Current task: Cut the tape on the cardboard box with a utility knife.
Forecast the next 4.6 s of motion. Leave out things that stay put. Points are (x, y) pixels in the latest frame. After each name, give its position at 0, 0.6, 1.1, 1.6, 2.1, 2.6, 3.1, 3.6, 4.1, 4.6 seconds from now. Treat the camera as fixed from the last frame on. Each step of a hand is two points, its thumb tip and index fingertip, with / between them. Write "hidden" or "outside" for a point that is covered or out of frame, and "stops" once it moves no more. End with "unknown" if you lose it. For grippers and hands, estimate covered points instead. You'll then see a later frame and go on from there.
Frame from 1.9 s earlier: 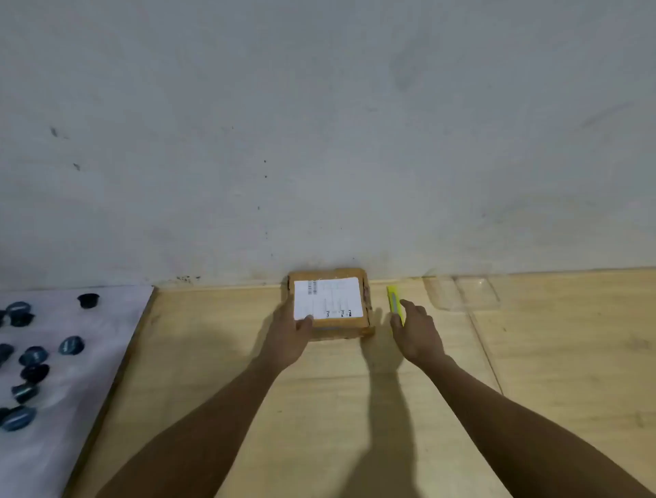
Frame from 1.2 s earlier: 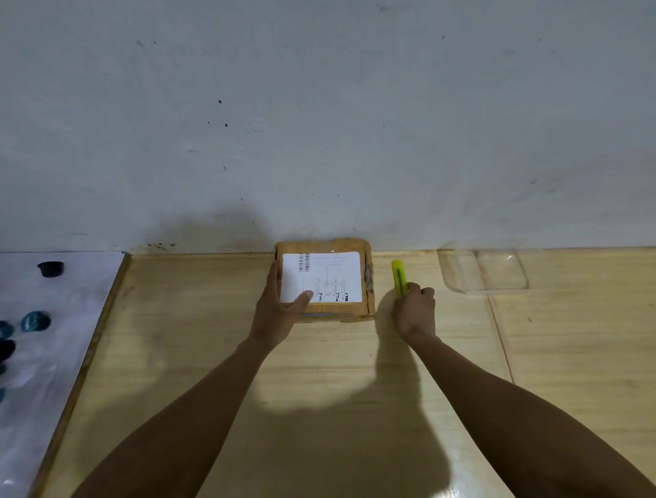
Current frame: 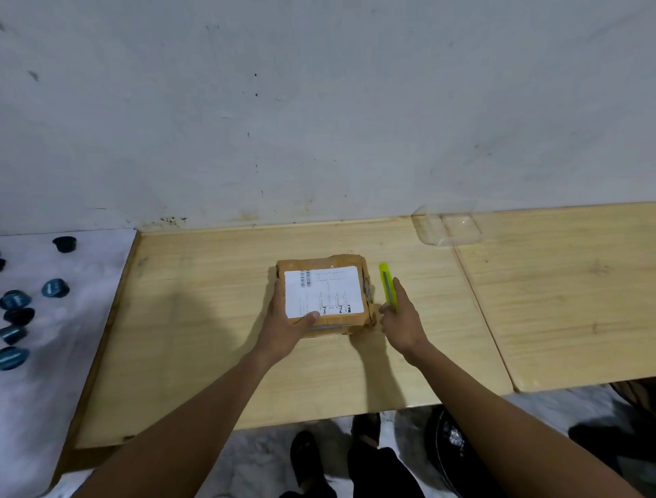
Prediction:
cardboard box with white label: (324, 295) (328, 284) (329, 283) (329, 283) (329, 284) (330, 286) (326, 292) (328, 289) (323, 281) (314, 286)
yellow-green utility knife: (388, 286) (389, 278) (393, 277) (382, 277) (380, 288) (393, 295) (390, 273) (377, 260) (372, 259) (360, 261)
left hand: (319, 313)/(285, 276) (324, 302)/(288, 270) (324, 302)/(288, 264) (321, 301)/(284, 268) (321, 301)/(283, 269) (323, 302)/(287, 267) (308, 299)/(296, 252) (337, 293)/(302, 252) (341, 286)/(311, 257) (324, 282)/(292, 256)
right hand: (389, 309)/(394, 279) (394, 285)/(386, 274) (395, 281)/(394, 270) (389, 282)/(385, 273) (389, 295)/(384, 302) (397, 299)/(394, 296) (396, 277)/(389, 265) (385, 265)/(374, 252) (379, 263)/(372, 253) (368, 265)/(361, 254)

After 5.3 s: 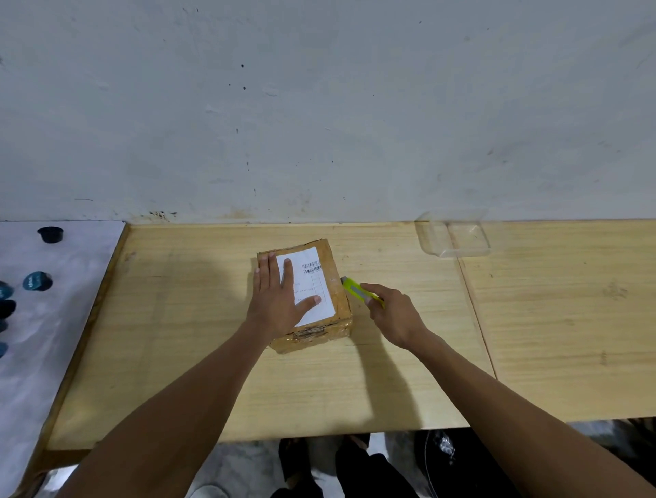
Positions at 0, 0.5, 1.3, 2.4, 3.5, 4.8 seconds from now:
cardboard box with white label: (303, 294) (302, 295) (296, 301) (287, 283) stops
yellow-green utility knife: (362, 293) (370, 298) (358, 271) (355, 267) (351, 282) (352, 281)
left hand: (317, 297)/(284, 257) (317, 298)/(285, 259) (335, 307)/(285, 263) (303, 290)/(268, 257) (300, 281)/(274, 254) (301, 284)/(276, 256)
right hand: (369, 297)/(362, 285) (380, 298)/(370, 288) (365, 274)/(359, 262) (364, 271)/(357, 258) (359, 284)/(346, 277) (360, 281)/(352, 274)

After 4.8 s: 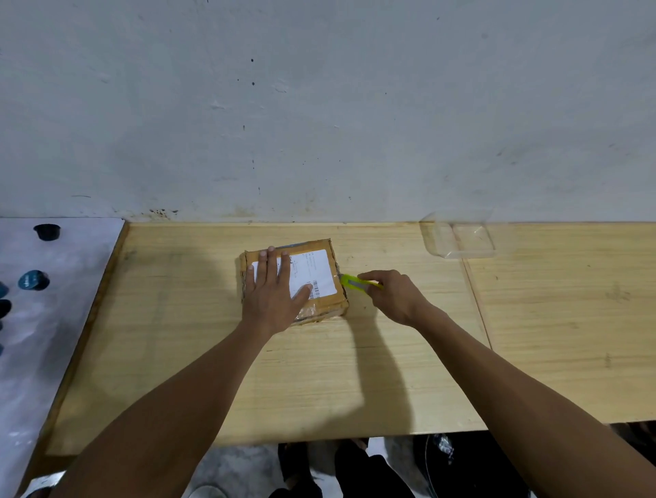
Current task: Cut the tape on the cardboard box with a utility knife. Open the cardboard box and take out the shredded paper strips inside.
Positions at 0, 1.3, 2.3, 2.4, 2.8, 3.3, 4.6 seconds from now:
yellow-green utility knife: (360, 283) (380, 288) (391, 248) (385, 245) (383, 242) stops
left hand: (307, 285)/(281, 256) (307, 288)/(280, 258) (317, 284)/(290, 251) (319, 283)/(291, 250) (316, 283)/(289, 250) (305, 285)/(291, 252) (278, 330)/(256, 287)
right hand: (367, 283)/(358, 276) (388, 286)/(383, 281) (394, 255)/(396, 244) (387, 248)/(390, 240) (384, 247)/(389, 241) (356, 262)/(358, 248) (338, 252)/(336, 248)

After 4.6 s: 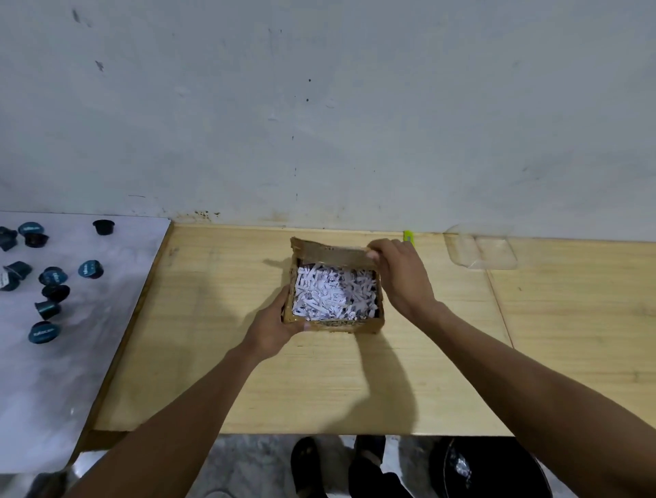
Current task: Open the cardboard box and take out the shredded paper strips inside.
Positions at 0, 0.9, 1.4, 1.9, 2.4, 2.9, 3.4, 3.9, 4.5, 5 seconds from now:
cardboard box with white label: (335, 290) (339, 275) stops
white shredded paper strips: (334, 293) (334, 293) (334, 293) (335, 290) (336, 295) (337, 294) (336, 286) (348, 273) (435, 260) (466, 316)
left hand: (311, 325)/(291, 284) (309, 325)/(291, 282) (311, 325)/(292, 283) (322, 302)/(318, 257) (336, 312)/(329, 271) (328, 301)/(329, 273) (336, 285)/(335, 269) (347, 279)/(347, 258) (433, 270)/(438, 250) (472, 323)/(473, 311)
right hand: (374, 251)/(371, 249) (363, 226)/(371, 193) (359, 237)/(366, 204) (350, 303)/(352, 264) (344, 308)/(348, 266) (340, 309)/(346, 278) (333, 294)/(341, 270) (348, 288)/(353, 260) (447, 283)/(453, 261) (485, 331)/(484, 307)

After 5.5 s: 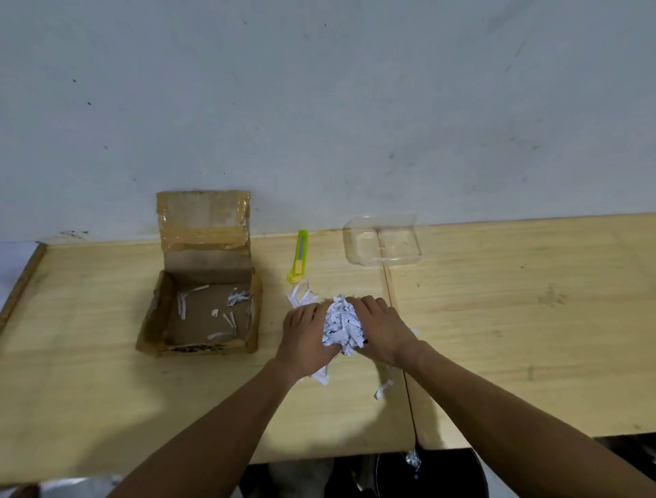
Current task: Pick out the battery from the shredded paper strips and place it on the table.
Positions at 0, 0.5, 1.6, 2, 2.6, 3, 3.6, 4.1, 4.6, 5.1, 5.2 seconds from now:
white shredded paper strips: (342, 327) (345, 339) (349, 337) stops
left hand: (340, 343)/(328, 303) (323, 341)/(331, 308) (331, 344)/(337, 306) (335, 325)/(347, 310) (342, 323)/(355, 307) (338, 323)/(350, 305) (339, 326)/(357, 304) (342, 321)/(353, 305) (340, 326)/(356, 304) (325, 327)/(324, 302) (324, 326)/(322, 302)
right hand: (350, 343)/(350, 297) (370, 345)/(361, 319) (389, 332)/(370, 306) (384, 366)/(364, 344) (401, 379)/(395, 369) (373, 372)/(355, 355) (390, 335)/(379, 307) (374, 347)/(376, 330) (379, 351)/(377, 325) (364, 353)/(380, 327) (363, 351)/(385, 325)

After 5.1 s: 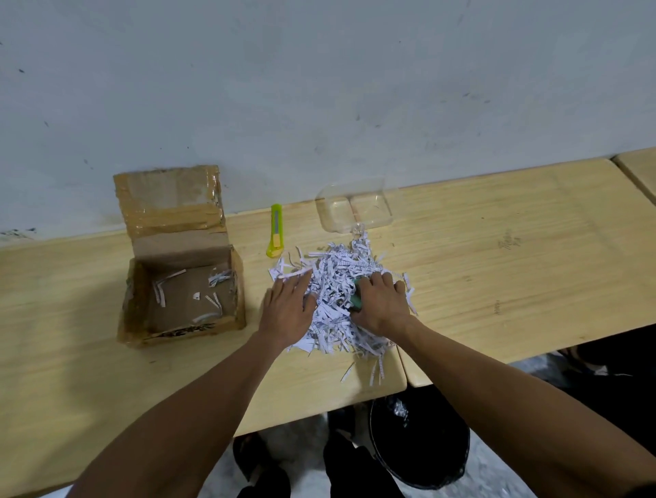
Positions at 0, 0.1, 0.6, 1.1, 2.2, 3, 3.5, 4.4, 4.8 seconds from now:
mint-green battery: (358, 300) (357, 300) (390, 256) (377, 263) (406, 239) (426, 250) stops
small brown cardboard strip: hidden hidden (382, 265) (365, 274) (397, 244) (416, 249) stops
mint-green battery: (360, 281) (360, 281) (360, 281) (360, 281) (360, 281) (360, 281) (360, 281) (345, 282) (343, 288)
left hand: (311, 293)/(307, 271) (310, 292)/(305, 271) (311, 292)/(304, 271) (312, 292)/(305, 272) (313, 293)/(305, 274) (313, 290)/(307, 269) (326, 293)/(327, 279) (326, 285)/(331, 261) (319, 289)/(317, 258)
right hand: (351, 311)/(363, 286) (350, 310)/(368, 283) (380, 263)/(391, 265) (375, 278)/(377, 269) (401, 242)/(405, 238) (378, 253)/(373, 241) (367, 280)/(353, 265) (364, 300)/(354, 280) (351, 295)/(347, 276)

